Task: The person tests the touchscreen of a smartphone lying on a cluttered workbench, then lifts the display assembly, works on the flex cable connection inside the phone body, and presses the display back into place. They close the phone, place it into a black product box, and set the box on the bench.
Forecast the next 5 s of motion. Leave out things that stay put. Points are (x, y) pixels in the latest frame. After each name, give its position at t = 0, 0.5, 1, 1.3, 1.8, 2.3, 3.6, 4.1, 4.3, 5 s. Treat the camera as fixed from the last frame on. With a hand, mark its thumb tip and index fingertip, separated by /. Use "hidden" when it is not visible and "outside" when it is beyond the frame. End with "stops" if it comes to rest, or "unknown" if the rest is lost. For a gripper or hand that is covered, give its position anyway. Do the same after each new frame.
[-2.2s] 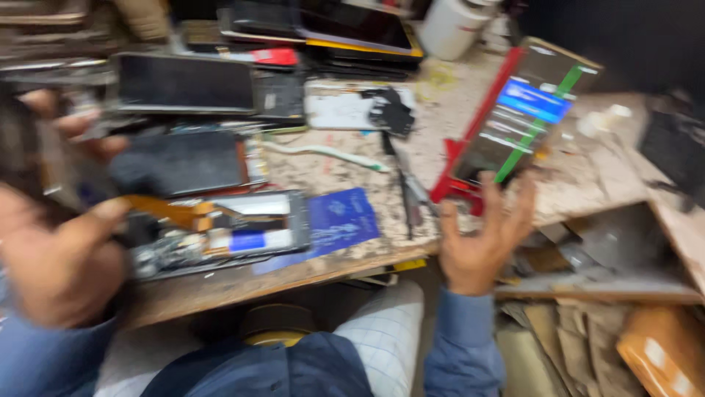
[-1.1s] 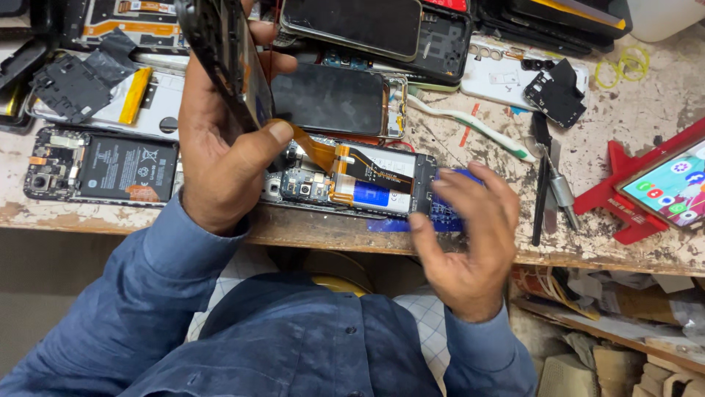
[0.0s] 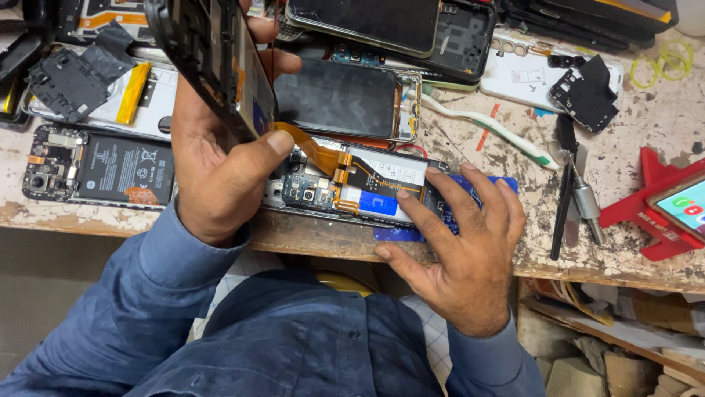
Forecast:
black phone display assembly: (218, 63) (215, 66) (218, 59) (218, 58) (217, 53) (213, 52) (520, 218) (491, 227) (492, 206) (500, 194)
left hand: (278, 146)/(240, 40) (278, 144)/(238, 40) (279, 143)/(240, 41) (278, 142)/(239, 42) (278, 142)/(239, 41) (276, 142)/(236, 29) (454, 270)/(509, 142) (459, 280)/(511, 167) (350, 218)/(355, 160) (333, 180)/(330, 172)
right hand: (375, 251)/(402, 200) (375, 251)/(402, 200) (378, 252)/(405, 198) (379, 252)/(405, 199) (379, 251)/(405, 197) (378, 256)/(412, 198) (590, 293)/(521, 213) (533, 253)/(525, 209) (544, 244)/(530, 207) (549, 235)/(535, 194)

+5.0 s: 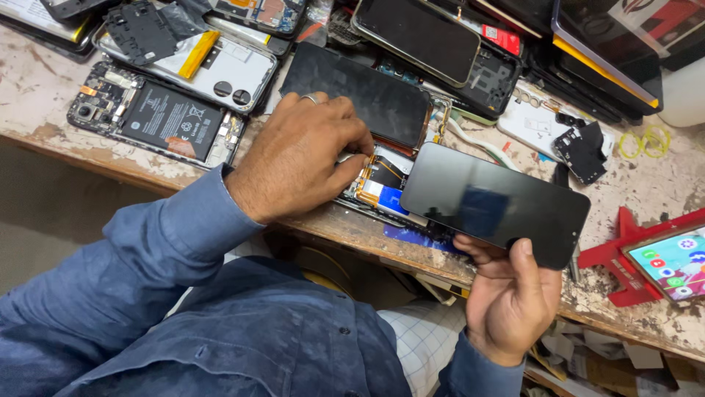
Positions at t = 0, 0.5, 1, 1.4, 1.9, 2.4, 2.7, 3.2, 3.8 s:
black phone display assembly: (495, 205) (495, 210) (498, 213) (500, 215) (501, 216) (504, 219) stops
left hand: (361, 162)/(359, 156) (359, 160)/(357, 155) (358, 161)/(357, 157) (360, 174)/(355, 160) (364, 183)/(355, 170) (366, 190)/(357, 181) (360, 197)/(355, 190) (361, 196)/(353, 189) (354, 215)/(351, 205)
right hand: (529, 244)/(523, 211) (526, 250)/(525, 217) (525, 255)/(524, 223) (528, 257)/(528, 225) (527, 257)/(528, 225) (528, 260)/(530, 228) (530, 260)/(534, 226) (527, 263)/(533, 230) (527, 266)/(531, 231)

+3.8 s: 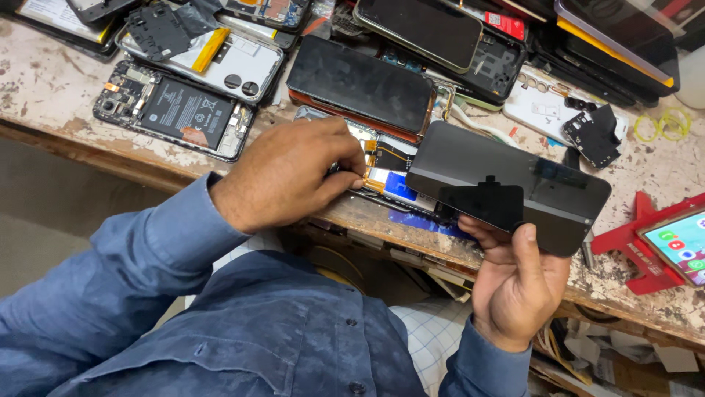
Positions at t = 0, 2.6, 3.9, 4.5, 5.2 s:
black phone display assembly: (508, 187) (431, 161) (477, 182) (480, 191) (170, 188)
left hand: (354, 181)/(351, 172) outside (334, 162)/(332, 151) (334, 159)/(329, 151) (95, 178)/(152, 107)
right hand: (531, 228)/(534, 195) (476, 205)/(452, 181) (514, 224)/(498, 194) (515, 241)/(505, 204) (306, 164)/(311, 97)

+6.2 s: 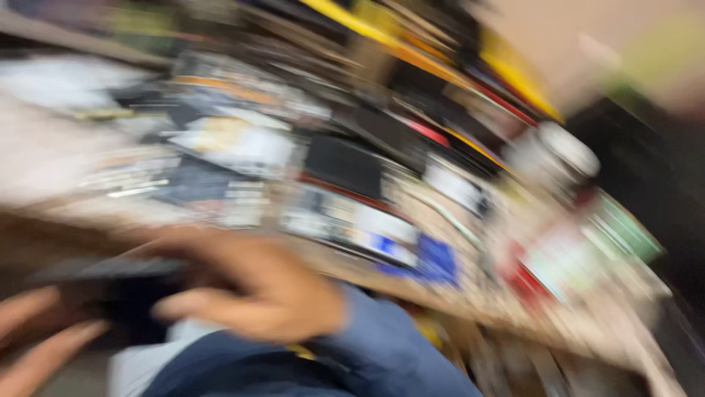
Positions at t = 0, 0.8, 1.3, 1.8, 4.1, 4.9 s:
black Crown LCD pack with rubber bands: hidden outside outside outside (174, 32) (223, 66)

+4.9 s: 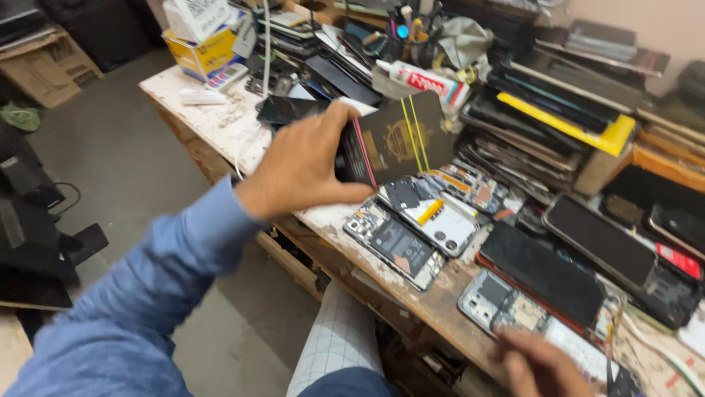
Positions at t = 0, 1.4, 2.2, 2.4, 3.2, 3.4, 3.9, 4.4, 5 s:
black Crown LCD pack with rubber bands: (391, 141) (400, 200) (414, 193) (419, 194) (427, 195) stops
left hand: (367, 189)/(353, 122) (376, 246)/(387, 175) (377, 246)/(376, 161) (377, 242)/(373, 153) (374, 229)/(368, 144) (374, 227)/(369, 142) (375, 226)/(372, 142) stops
right hand: (512, 341)/(507, 327) (396, 220)/(406, 175) (398, 218)/(419, 169) (402, 216)/(421, 170) (407, 214)/(432, 167) (407, 215)/(432, 169) stops

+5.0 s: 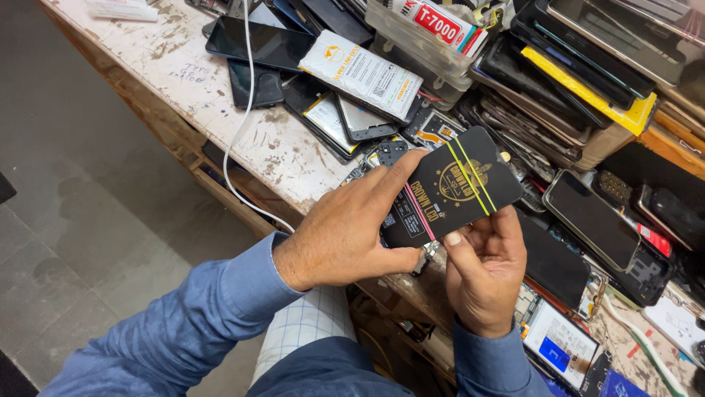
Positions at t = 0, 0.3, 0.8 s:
black Crown LCD pack with rubber bands: (449, 190) (449, 191) (454, 207)
left hand: (418, 256)/(421, 145) (417, 257)/(421, 146) (422, 279)/(434, 159)
right hand: (450, 236)/(484, 179) (451, 237)/(482, 182) (454, 252)/(484, 196)

